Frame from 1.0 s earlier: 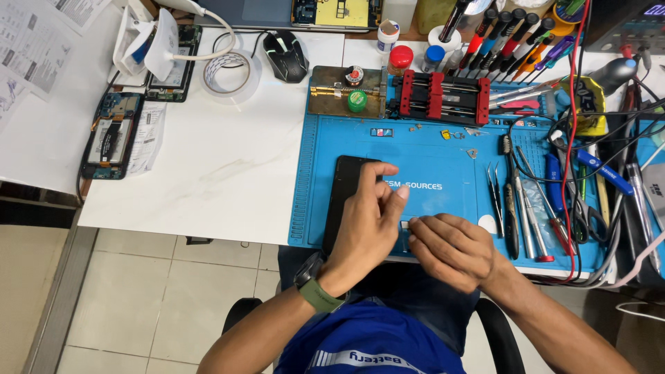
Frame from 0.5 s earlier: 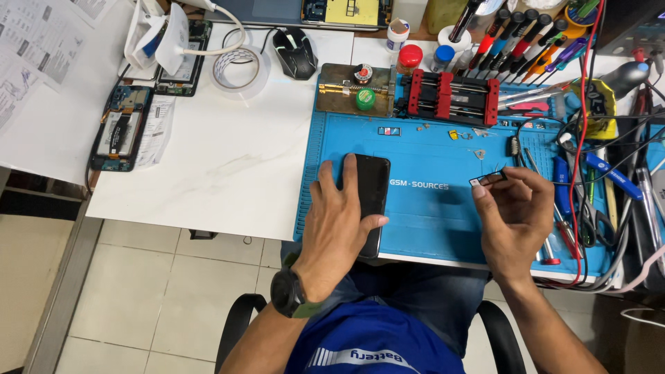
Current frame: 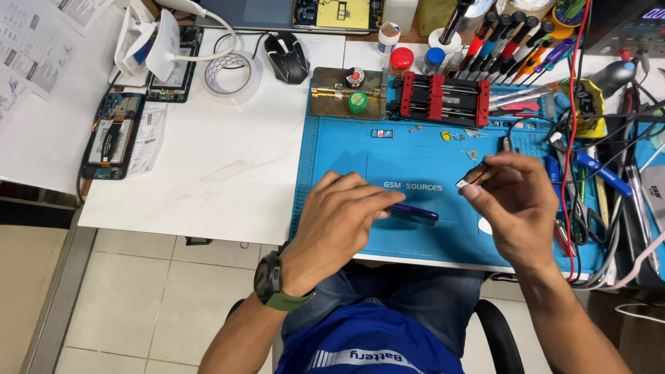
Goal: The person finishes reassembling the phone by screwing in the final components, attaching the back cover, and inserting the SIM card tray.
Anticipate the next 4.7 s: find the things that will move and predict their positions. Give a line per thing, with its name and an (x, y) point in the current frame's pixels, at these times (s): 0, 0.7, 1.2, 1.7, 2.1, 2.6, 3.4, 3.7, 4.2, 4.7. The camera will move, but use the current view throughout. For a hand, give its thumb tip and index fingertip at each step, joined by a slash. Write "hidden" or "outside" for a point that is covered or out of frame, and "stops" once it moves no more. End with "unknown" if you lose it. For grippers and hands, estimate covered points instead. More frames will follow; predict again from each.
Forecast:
blue smartphone: (395, 209) (404, 208) (404, 207) (367, 181) (410, 243) (411, 256) (403, 325) (405, 328) (412, 325) (402, 281)
SIM card tray: (471, 178) (428, 204) hidden hidden hidden hidden hidden hidden hidden hidden
left hand: (374, 210)/(402, 196) (374, 204)/(413, 195) (401, 202)/(414, 195) (359, 145)/(399, 158) (408, 216)/(415, 241) (419, 213)/(415, 215) (412, 277)/(403, 299) (397, 272)/(375, 304) (401, 339)/(341, 343) (397, 253)/(428, 249)
right hand: (465, 192)/(490, 162) (436, 214)/(430, 200) (438, 217)/(425, 205) (425, 227)/(432, 180) (438, 216)/(444, 181) (443, 217)/(444, 203) (425, 269)/(429, 290) (433, 266)/(434, 289) (441, 263)/(441, 285) (440, 217)/(434, 233)

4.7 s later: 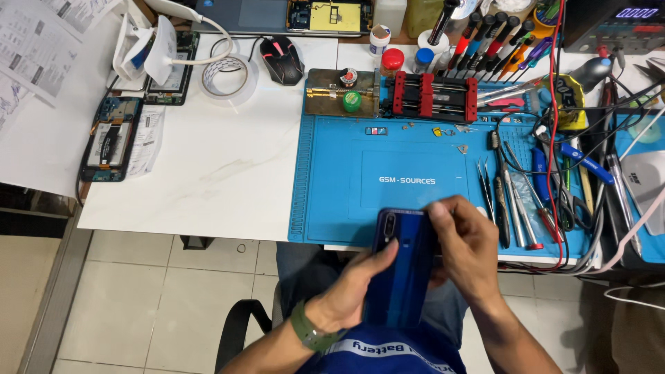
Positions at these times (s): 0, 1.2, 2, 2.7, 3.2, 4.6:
blue smartphone: (401, 270) (396, 213) (415, 221) (383, 209) (361, 208) (413, 230)
left hand: (395, 244)/(424, 241) (383, 176)/(396, 196) (424, 234)/(425, 214) (377, 197)/(377, 184) (343, 191)/(347, 178) (425, 249)/(419, 233)
right hand: (435, 207)/(430, 224) (414, 245)/(417, 234) (418, 215)/(440, 201) (400, 211)/(415, 188) (384, 212)/(387, 199) (414, 198)/(422, 184)

